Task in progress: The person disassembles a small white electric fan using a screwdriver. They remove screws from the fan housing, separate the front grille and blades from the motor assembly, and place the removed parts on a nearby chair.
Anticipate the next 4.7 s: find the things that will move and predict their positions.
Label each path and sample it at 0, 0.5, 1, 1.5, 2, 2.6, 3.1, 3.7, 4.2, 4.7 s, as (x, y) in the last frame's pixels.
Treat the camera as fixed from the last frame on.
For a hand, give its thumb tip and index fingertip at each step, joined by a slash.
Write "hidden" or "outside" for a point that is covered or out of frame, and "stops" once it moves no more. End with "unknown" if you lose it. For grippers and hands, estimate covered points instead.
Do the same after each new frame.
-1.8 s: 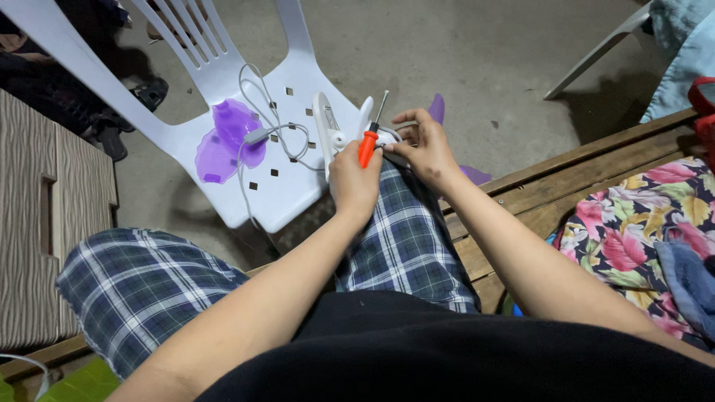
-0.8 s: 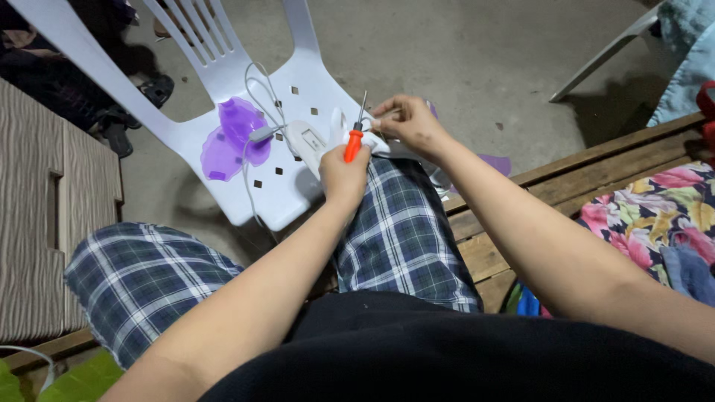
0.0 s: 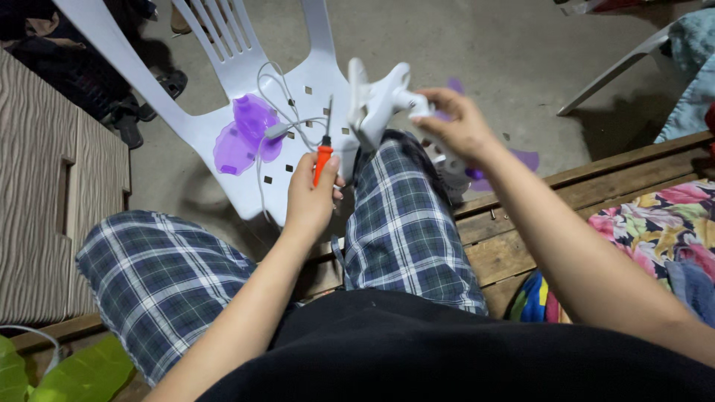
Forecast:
orange-handled screwdriver: (325, 150) (316, 123) (332, 140) (375, 151) (410, 172) (414, 164) (413, 168) (408, 184) (404, 185) (405, 193)
small white clip fan with purple blades: (411, 104) (432, 113) (431, 156) (472, 175) (494, 196) (491, 193) (489, 194) (483, 198) (480, 201) (478, 202)
small metal screw: hidden (426, 76) (408, 127) (452, 145) (478, 168) (475, 163) (474, 165) (466, 169) (462, 173) (461, 177)
left hand: (335, 161)/(334, 163) (320, 133)/(327, 144) (324, 153)/(318, 137) (368, 164)/(368, 145) (405, 182)/(406, 168) (408, 177)/(408, 160) (414, 167)/(399, 160) (399, 203)/(385, 185) (401, 186)/(383, 179) (393, 219)/(380, 196)
right hand: (415, 122)/(418, 96) (435, 97)/(422, 86) (439, 143)/(427, 118) (485, 170)/(471, 143) (510, 194)/(499, 163) (507, 187)/(496, 158) (504, 190)/(494, 157) (494, 194)/(489, 152) (494, 196)/(487, 158) (491, 198)/(484, 161)

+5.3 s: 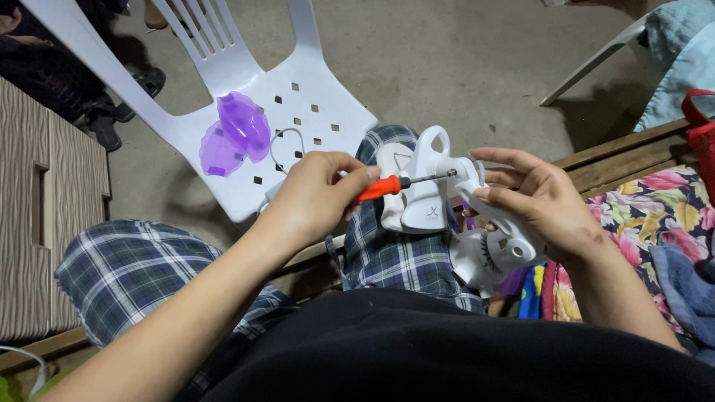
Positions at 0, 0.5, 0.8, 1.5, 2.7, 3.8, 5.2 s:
orange-handled screwdriver: (392, 184) (397, 189) (397, 181) (392, 191) (378, 211) (399, 172) (409, 160)
small white clip fan with purple blades: (469, 198) (469, 197) (470, 197) (468, 199) (458, 203) (453, 203) (460, 188)
small metal screw: (451, 173) (453, 172) (454, 171) (448, 175) (443, 179) (429, 182) (440, 164)
left hand: (378, 173)/(373, 191) (386, 216)/(368, 181) (379, 197)/(368, 181) (384, 212)/(369, 192) (395, 223)/(369, 239) (417, 180)/(423, 192) (433, 173)/(424, 168)
right hand: (482, 192)/(474, 158) (484, 190)/(474, 157) (485, 190)/(476, 157) (464, 198)/(454, 155) (448, 191)/(458, 177) (447, 187)/(450, 166) (464, 165)/(455, 157)

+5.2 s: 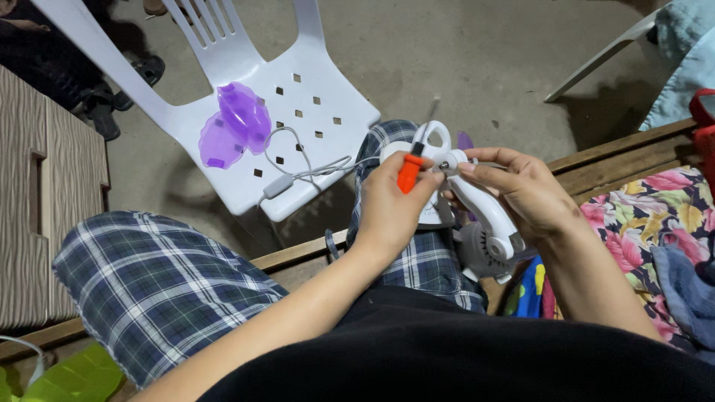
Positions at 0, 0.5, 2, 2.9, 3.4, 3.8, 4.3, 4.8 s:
orange-handled screwdriver: (412, 162) (430, 165) (415, 162) (396, 159) (411, 157) (411, 156) (411, 158) (404, 157)
left hand: (437, 175)/(427, 170) (444, 177)/(429, 164) (436, 174)/(424, 169) (427, 167)/(422, 172) (429, 159)/(428, 174) (438, 167)/(427, 167) stops

